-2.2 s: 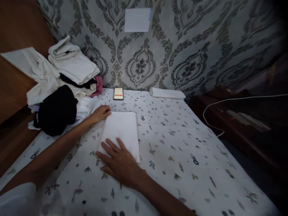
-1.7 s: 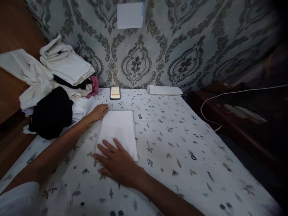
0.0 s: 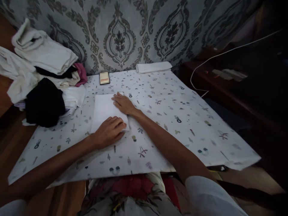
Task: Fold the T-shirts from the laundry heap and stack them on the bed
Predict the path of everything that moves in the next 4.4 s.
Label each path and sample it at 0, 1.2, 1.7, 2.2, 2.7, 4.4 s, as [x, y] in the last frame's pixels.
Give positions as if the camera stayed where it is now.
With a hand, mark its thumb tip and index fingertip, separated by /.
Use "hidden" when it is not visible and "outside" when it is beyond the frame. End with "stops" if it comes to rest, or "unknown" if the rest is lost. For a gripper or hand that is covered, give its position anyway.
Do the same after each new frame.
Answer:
plain white folded T-shirt: [108, 112] [103, 109] [97, 112] [99, 116] [107, 110] [160, 61]
left hand: [124, 131]/[125, 129] [112, 132]/[116, 120] [103, 105]/[106, 101] [109, 101]/[107, 98] [103, 103]/[102, 103] [144, 72]/[140, 67]
right hand: [114, 103]/[111, 99] [92, 103]/[92, 99] [118, 112]/[122, 103] [121, 125]/[126, 107] [134, 104]/[135, 103] [172, 68]/[171, 66]

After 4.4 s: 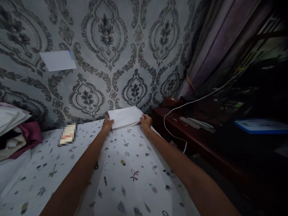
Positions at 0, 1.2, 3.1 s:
plain white folded T-shirt: [126, 117] [122, 118] [103, 126]
thick off-white garment: [10, 117] [10, 117] outside
left hand: [116, 122]/[112, 116] [123, 126]/[114, 118] unknown
right hand: [142, 118]/[141, 115] [128, 118]/[128, 113] outside/[52, 212]

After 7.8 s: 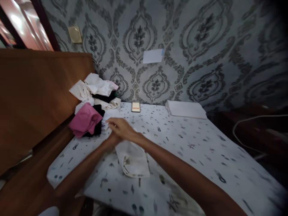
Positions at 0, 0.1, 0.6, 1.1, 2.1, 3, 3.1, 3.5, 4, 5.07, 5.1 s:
printed white T-shirt with black sleeves: [131, 156] [132, 149] [160, 136] [171, 134] [159, 135] [161, 154] [156, 154] [155, 155] [160, 164] [155, 152] [155, 152]
left hand: [132, 131]/[134, 128] [129, 124]/[131, 125] [169, 98]/[161, 97] [142, 120]/[136, 118] [111, 125]/[111, 129] [122, 160]/[122, 155] [134, 146]/[133, 146] [146, 137]/[149, 138] [146, 131]/[142, 130] [129, 110]/[127, 111] [128, 111]/[126, 112]
right hand: [109, 125]/[104, 125] [128, 116]/[125, 114] [167, 124]/[163, 128] [209, 123]/[203, 134] [226, 148]/[226, 148] [226, 177]/[218, 169] [220, 168]/[214, 161] [188, 144]/[185, 142] [215, 182]/[201, 163] [184, 118]/[181, 114] [183, 119]/[181, 115]

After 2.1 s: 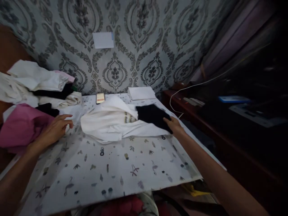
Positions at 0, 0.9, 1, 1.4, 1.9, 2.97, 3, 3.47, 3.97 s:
printed white T-shirt with black sleeves: [124, 120] [123, 135] [122, 137] [121, 138] [123, 144] [122, 135] [122, 135] [123, 134] [124, 134]
left hand: [67, 124]/[70, 129] [86, 156]/[87, 151] [97, 138]/[99, 137] [111, 125]/[114, 125] [109, 119]/[106, 120] [92, 103]/[90, 105] [91, 104]/[90, 106] [92, 104]/[88, 105] [89, 103]/[88, 102]
right hand: [164, 115]/[164, 115] [164, 134]/[161, 131] [161, 130]/[158, 126] [143, 120]/[141, 119] [157, 141]/[150, 131] [140, 101]/[138, 98] [140, 102]/[138, 98] [138, 103]/[139, 102] [147, 97]/[148, 95]

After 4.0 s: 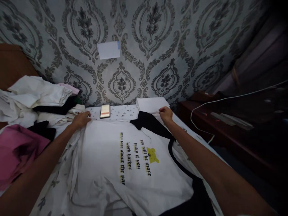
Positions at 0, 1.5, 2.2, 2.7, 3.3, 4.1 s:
printed white T-shirt with black sleeves: [130, 161] [123, 188] [139, 189] [149, 193] [147, 184] [129, 164]
right hand: [159, 112]/[160, 110] outside outside outside outside [199, 172]/[191, 167]

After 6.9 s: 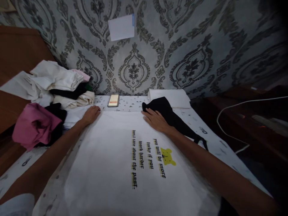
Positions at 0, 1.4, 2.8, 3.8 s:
printed white T-shirt with black sleeves: [137, 157] [128, 176] [129, 188] [129, 167]
left hand: [99, 112]/[100, 110] [100, 168]/[109, 150] outside [85, 169]/[94, 160]
right hand: [144, 117]/[141, 112] outside outside unknown

